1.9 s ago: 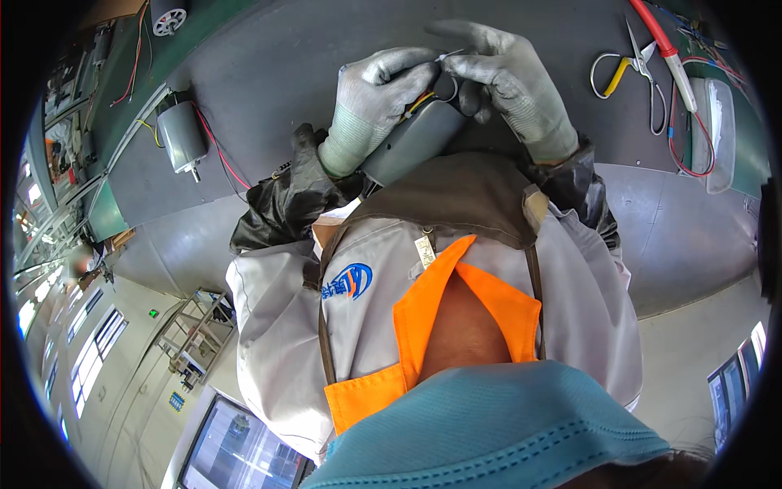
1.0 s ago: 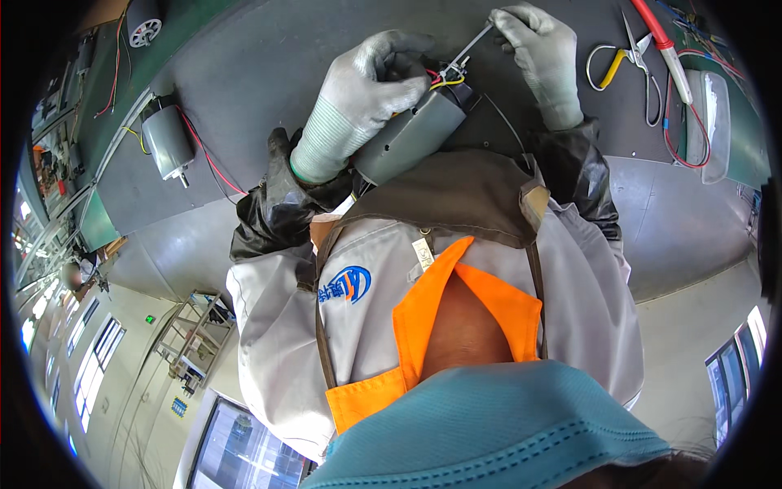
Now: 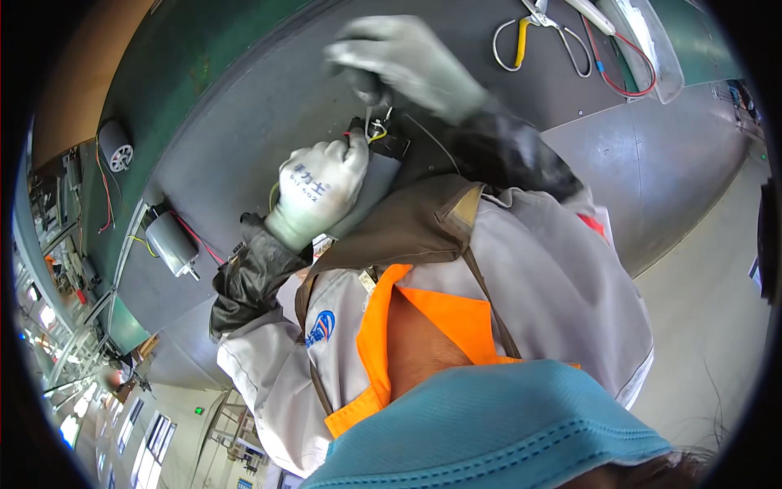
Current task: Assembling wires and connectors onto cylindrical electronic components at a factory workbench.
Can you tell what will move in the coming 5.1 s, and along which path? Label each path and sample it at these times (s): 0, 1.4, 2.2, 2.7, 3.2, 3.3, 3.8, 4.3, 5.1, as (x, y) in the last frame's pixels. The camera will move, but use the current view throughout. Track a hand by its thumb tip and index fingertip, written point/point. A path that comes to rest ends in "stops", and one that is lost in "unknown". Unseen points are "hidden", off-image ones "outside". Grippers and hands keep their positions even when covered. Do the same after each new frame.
gray cylindrical motor with wires: (367, 183) (325, 229) (360, 197) (360, 203) (370, 171) (371, 167) hidden hidden hidden
scissors with yellow handle: (538, 20) (445, 117) (394, 176) (395, 183) (524, 125) (533, 129) hidden hidden hidden
white zip tie: (368, 121) (251, 279) hidden hidden hidden hidden hidden hidden hidden
left hand: (358, 169)/(352, 141) (238, 280)/(274, 229) (343, 171)/(357, 155) (349, 172)/(370, 160) (344, 238)/(318, 170) (356, 232)/(327, 169) (239, 67)/(250, 49) (199, 227)/(214, 201) (250, 86)/(275, 69)
right hand: (334, 57)/(336, 67) (453, 152)/(447, 103) (395, 191)/(413, 126) (388, 193)/(423, 136) (465, 135)/(484, 125) (403, 189)/(412, 188) (444, 16)/outside (305, 271)/(285, 256) (372, 119)/(360, 111)

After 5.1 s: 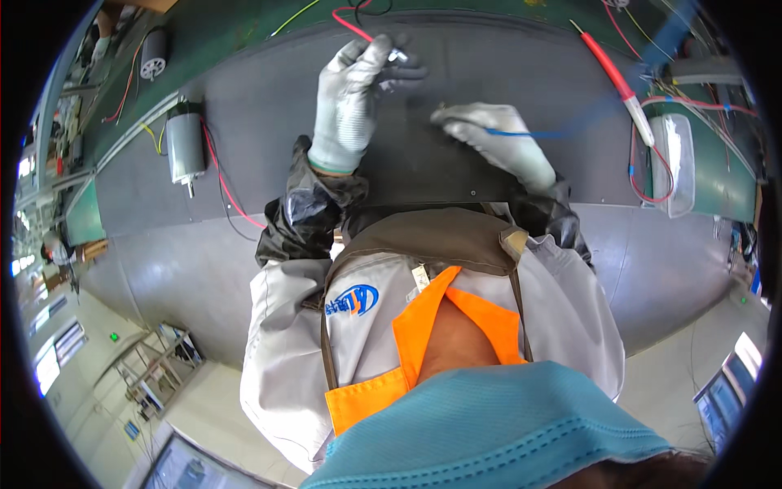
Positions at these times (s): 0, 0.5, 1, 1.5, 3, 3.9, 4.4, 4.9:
gray cylindrical motor with wires: hidden hidden hidden outside outside outside (423, 130) (399, 132)
red and white test probe: (628, 98) (628, 98) (628, 98) (579, 68) (633, 126) stops
blue test cable with clip: (501, 132) (499, 114) (479, 107) (478, 95) (630, 112) hidden hidden hidden
left hand: (379, 41)/(398, 42) (412, 38)/(425, 45) (416, 57)/(439, 51) (406, 53)/(425, 48) (334, 33)/(332, 45) (453, 8)/outside (361, 101)/(360, 77) (355, 74)/(338, 108)
right hand: (447, 129)/(437, 117) (457, 84)/(457, 40) (440, 89)/(436, 49) (587, 88)/(595, 64) (532, 104)/(532, 90) (512, 37)/(549, 18) (467, 138)/(469, 131) (451, 152)/(427, 145)

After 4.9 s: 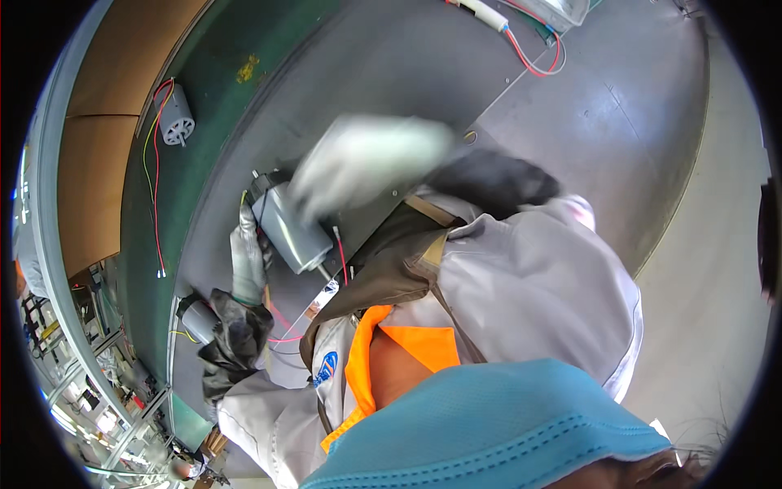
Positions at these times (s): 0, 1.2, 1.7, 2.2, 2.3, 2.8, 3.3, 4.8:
gray cylindrical motor with wires: (291, 224) (298, 221) (286, 225) (307, 216) (310, 218) (328, 219) (337, 214) (289, 101)
white zip tie: hidden (308, 224) (277, 160) (312, 149) (318, 145) (325, 147) (346, 134) (275, 52)
left hand: (243, 208)/(259, 236) (272, 193)/(288, 218) (278, 173)/(293, 171) (309, 166)/(309, 160) (315, 161)/(315, 153) (321, 158)/(321, 147) (316, 178)/(307, 161) (320, 103)/(284, 71)
right hand: (327, 205)/(309, 216) (334, 177)/(323, 164) (313, 165)/(296, 159) (313, 145)/(306, 118) (313, 138)/(302, 126) (329, 150)/(316, 144) (352, 102)/(356, 105) (515, 166)/(510, 165)

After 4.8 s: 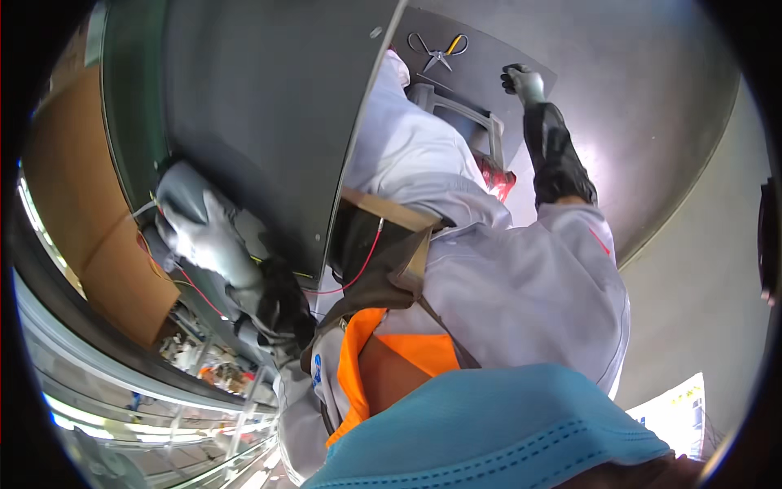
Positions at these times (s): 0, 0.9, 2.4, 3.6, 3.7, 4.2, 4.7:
gray cylindrical motor with wires: (189, 202) hidden (235, 270) stops
scissors with yellow handle: (437, 55) (433, 53) (210, 277) (188, 217) (184, 217) (184, 202) (181, 104)
white zip tie: (143, 209) (143, 209) (143, 209) (188, 268) (183, 270) hidden hidden
left hand: (207, 189)/(163, 198) (354, 92)/(332, 12) (187, 290)/(205, 239) (169, 239)/(165, 232) (167, 242)/(164, 233) (172, 295)/(181, 293) (286, 335)/(280, 333)
right hand: (507, 67)/(501, 67) (448, 37)/(446, 35) (281, 265)/(251, 207) (207, 215)/(197, 187) (205, 218)/(191, 190) (201, 198)/(183, 172) (198, 103)/(177, 96)

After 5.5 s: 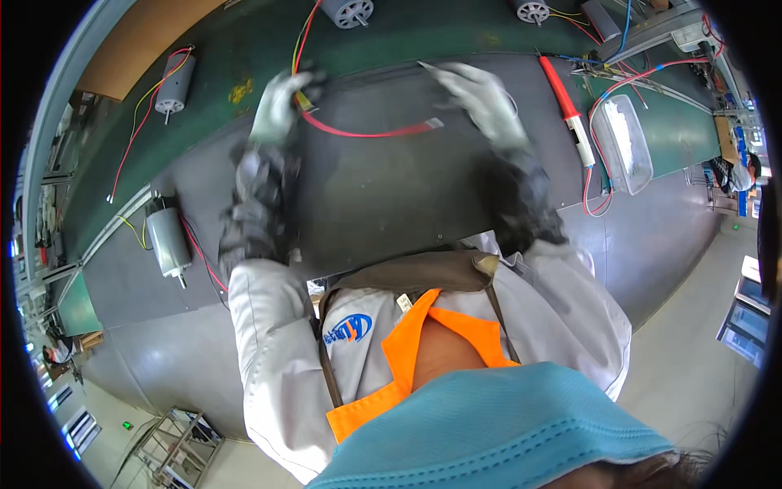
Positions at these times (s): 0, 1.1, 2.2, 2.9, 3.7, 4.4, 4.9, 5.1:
scissors with yellow handle: (450, 79) (465, 84) stops
red and white test probe: (571, 116) (571, 116) (571, 116) (576, 119) (356, 47) (571, 119) (585, 116) (585, 116)
blue test cable with clip: (580, 61) (474, 203) (455, 198) (450, 165) (444, 177) (460, 174) (578, 36) (578, 36)
left hand: (303, 81)/(310, 71) (375, 144)/(392, 137) (391, 149)/(404, 137) (354, 141)/(380, 132) (380, 149)/(401, 143) (376, 143)/(407, 142) (125, 200)/(114, 199) (128, 188)/(106, 184)
right hand: (453, 75)/(441, 68) (431, 180)/(425, 129) (416, 170)/(426, 116) (566, 131)/(577, 109) (393, 47)/(377, 35) (551, 131)/(559, 113) (510, 114)/(515, 118) (476, 64)/(494, 40)

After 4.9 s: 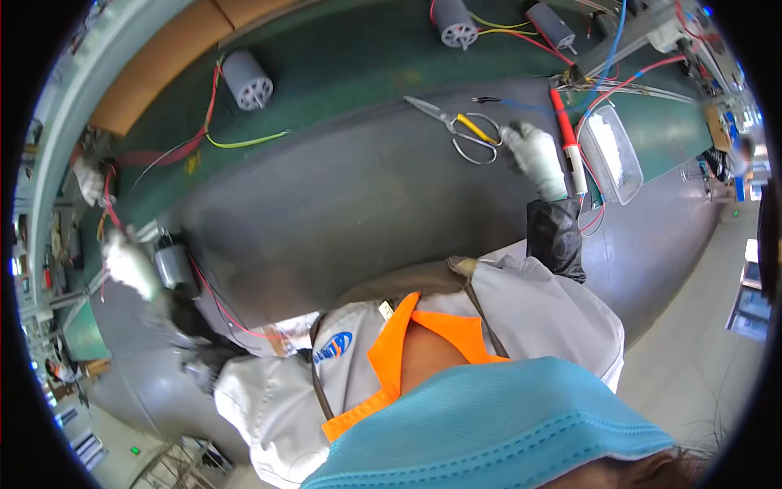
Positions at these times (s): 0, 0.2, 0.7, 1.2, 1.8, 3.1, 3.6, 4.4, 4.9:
gray cylindrical motor with wires: (453, 21) (453, 21) (426, 56) (415, 172) (357, 178) (352, 179) (361, 202) (329, 222) (354, 243)
gray cylindrical motor with wires: (551, 26) (551, 26) (551, 26) hidden hidden (459, 14) hidden hidden (416, 13)
left hand: (135, 240)/(125, 239) (139, 229)/(117, 224) (459, 127)/(463, 112) (386, 130)/(382, 111) (313, 194)/(319, 181) (394, 228)/(392, 230) (374, 172)/(346, 135) (297, 184)/(285, 190) (317, 203)/(315, 213)
right hand: (492, 146)/(498, 148) (456, 100)/(471, 74) (428, 44)/(428, 24) (423, 221)/(438, 171) (386, 223)/(372, 171) (431, 11)/outside (392, 153)/(383, 127) (324, 336)/(296, 324) (585, 124)/(592, 122)

